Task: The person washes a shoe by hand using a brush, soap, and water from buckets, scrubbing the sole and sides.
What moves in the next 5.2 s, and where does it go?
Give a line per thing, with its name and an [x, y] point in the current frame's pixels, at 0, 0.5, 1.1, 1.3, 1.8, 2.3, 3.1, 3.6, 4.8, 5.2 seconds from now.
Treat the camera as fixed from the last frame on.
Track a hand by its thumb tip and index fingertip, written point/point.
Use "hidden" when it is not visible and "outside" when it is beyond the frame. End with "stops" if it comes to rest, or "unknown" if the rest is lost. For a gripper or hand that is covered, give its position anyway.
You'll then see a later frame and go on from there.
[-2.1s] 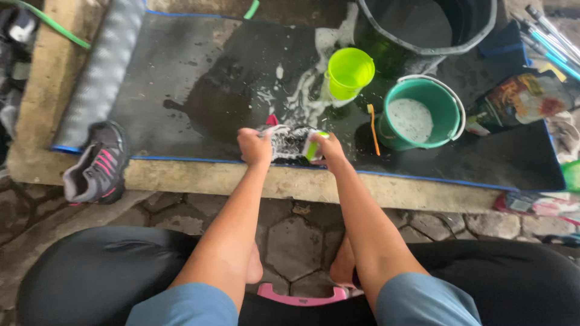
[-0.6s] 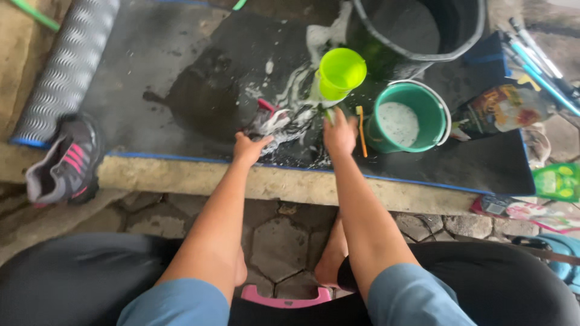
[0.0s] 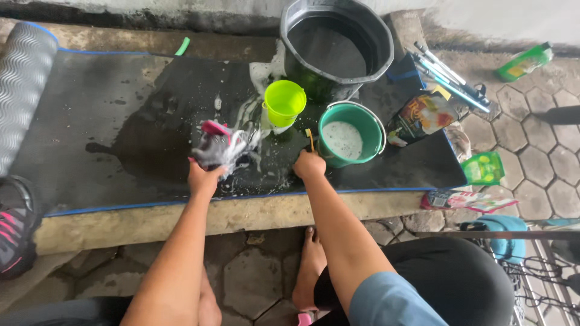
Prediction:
wet grey and pink shoe with black sole: [220, 148] [232, 156] [231, 159] [237, 157] [232, 156] [223, 160] [207, 145] [211, 148] [200, 149] [215, 137]
small lime green bucket: [284, 103] [282, 93] [341, 33] [337, 58] [332, 28] [267, 107] [278, 115] [249, 113] [227, 106] [320, 43]
green and white scrub brush: [297, 156] [309, 166] stops
left hand: [230, 169]/[201, 157] [226, 184]/[203, 169] [224, 193]/[197, 166] [204, 179]/[186, 162] [199, 165]/[202, 157] [227, 185]/[203, 164] [225, 154]/[211, 164] [227, 163]/[207, 156] [232, 161]/[208, 158] [215, 152]/[216, 157]
right hand: [298, 163]/[303, 159] [286, 110]/[293, 112] [342, 55]/[354, 16] [340, 65]/[339, 47] [328, 56]/[345, 36] [284, 116]/[292, 97] [291, 128]/[306, 115] [265, 133]/[279, 103] [248, 127]/[258, 88] [321, 67]/[353, 43]

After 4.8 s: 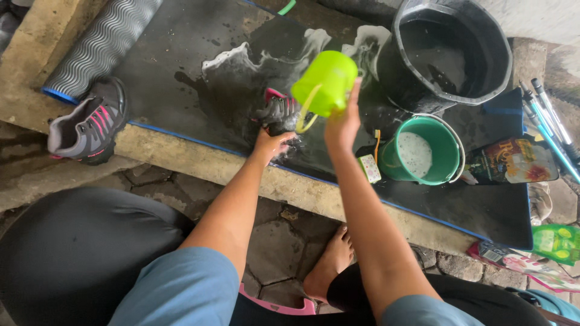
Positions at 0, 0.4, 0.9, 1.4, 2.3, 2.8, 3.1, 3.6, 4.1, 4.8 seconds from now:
wet grey and pink shoe with black sole: [279, 115] [297, 109] [306, 107] [303, 109] [294, 110] [294, 110] [294, 110] [294, 110] [303, 120] [306, 133]
small lime green bucket: [325, 83] [441, 49] [455, 62] [450, 42] [335, 149] [353, 161] [352, 152] [343, 153] [350, 97] [339, 91]
left hand: [303, 137]/[280, 126] [290, 123]/[288, 128] [270, 129]/[274, 113] [268, 124]/[271, 116] [325, 151]/[321, 136] [341, 161]/[351, 140] [343, 149]/[343, 137] [285, 144]/[298, 111] [302, 111]/[288, 105] [305, 125]/[287, 127]
right hand: [337, 111]/[367, 76] [432, 74]/[480, 60] [457, 75]/[477, 42] [463, 59]/[459, 55] [356, 129]/[355, 123] [331, 169]/[332, 173] [330, 163]/[334, 168] [344, 158]/[359, 148] [374, 118]/[378, 83] [353, 117]/[360, 74]

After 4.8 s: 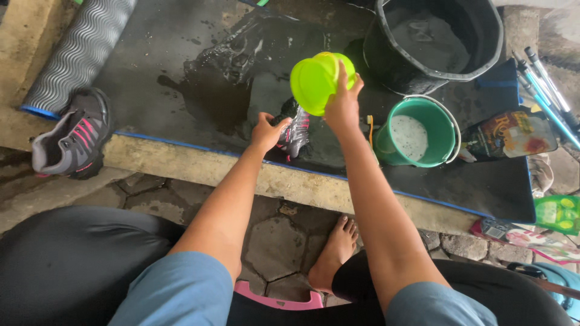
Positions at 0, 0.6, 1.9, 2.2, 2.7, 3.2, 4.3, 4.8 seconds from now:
wet grey and pink shoe with black sole: [294, 129] [296, 117] [313, 97] [314, 93] [323, 79] [325, 71] [303, 79] [306, 76]
small lime green bucket: [322, 83] [374, 74] [385, 115] stops
left hand: [292, 121]/[274, 124] [293, 123]/[283, 99] [328, 102]/[334, 63] [328, 101]/[336, 62] [332, 101]/[336, 67] [316, 82]/[328, 48] [265, 56]/[264, 73] [265, 58]/[271, 78]
right hand: [339, 108]/[343, 63] [378, 101]/[398, 61] [310, 117]/[314, 90] [311, 116]/[316, 87] [305, 107]/[323, 72] [304, 86]/[337, 55] [339, 80]/[338, 83] [348, 67]/[337, 83]

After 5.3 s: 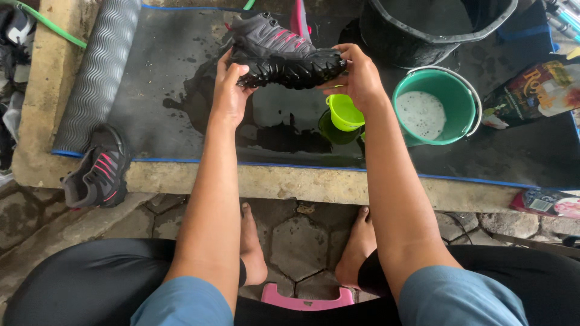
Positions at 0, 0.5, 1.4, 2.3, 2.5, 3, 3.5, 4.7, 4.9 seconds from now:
wet grey and pink shoe with black sole: [285, 56] [282, 52] [289, 45] [295, 51] [293, 51] [289, 48] [288, 50] [298, 75] [304, 70]
left hand: [246, 71]/[239, 52] [249, 70]/[237, 46] [290, 60]/[238, 19] [281, 63]/[246, 16] [275, 62]/[241, 14] [258, 55]/[235, 19] [233, 60]/[234, 25] [274, 98]/[257, 43] [290, 99]/[271, 66]
right hand: [346, 61]/[332, 57] [341, 67]/[327, 63] [348, 67]/[321, 68] [345, 68]/[329, 88] [344, 63]/[327, 91] [342, 57]/[320, 80] [341, 63]/[327, 67] [346, 65]/[348, 89] [354, 62]/[347, 76]

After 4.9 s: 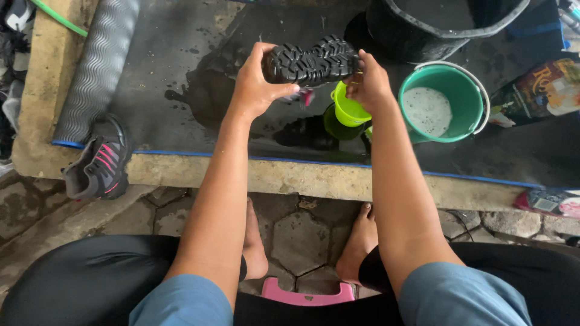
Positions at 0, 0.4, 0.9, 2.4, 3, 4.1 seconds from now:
wet grey and pink shoe with black sole: [312, 63] [294, 90] [291, 113] [286, 112] stops
orange toothbrush: hidden hidden hidden [388, 143] [279, 136] [273, 139]
left hand: [297, 93]/[278, 58] [294, 115]/[281, 74] [290, 139]/[267, 114] [280, 134]/[254, 112] [279, 133]/[251, 107] [281, 134]/[254, 111]
right hand: [362, 56]/[355, 71] [374, 140]/[378, 139] [370, 137]/[380, 133] [384, 127]/[390, 135] [278, 144]/[283, 148] [273, 155]/[280, 156]

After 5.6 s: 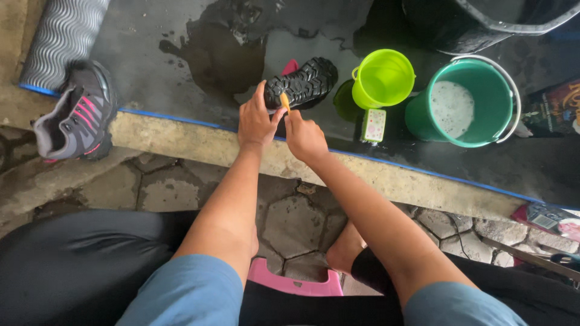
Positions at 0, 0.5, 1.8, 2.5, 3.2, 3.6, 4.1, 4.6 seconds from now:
orange toothbrush: [287, 106] [297, 105] [304, 97] [304, 98] [306, 93] [298, 101] [295, 103] [290, 99]
right hand: [285, 121]/[292, 127] [306, 116]/[308, 123] [303, 100]/[304, 102] [301, 103]/[303, 103] [299, 103]/[303, 104] [295, 103]/[304, 110] [292, 106]/[300, 119] [294, 99]/[302, 113]

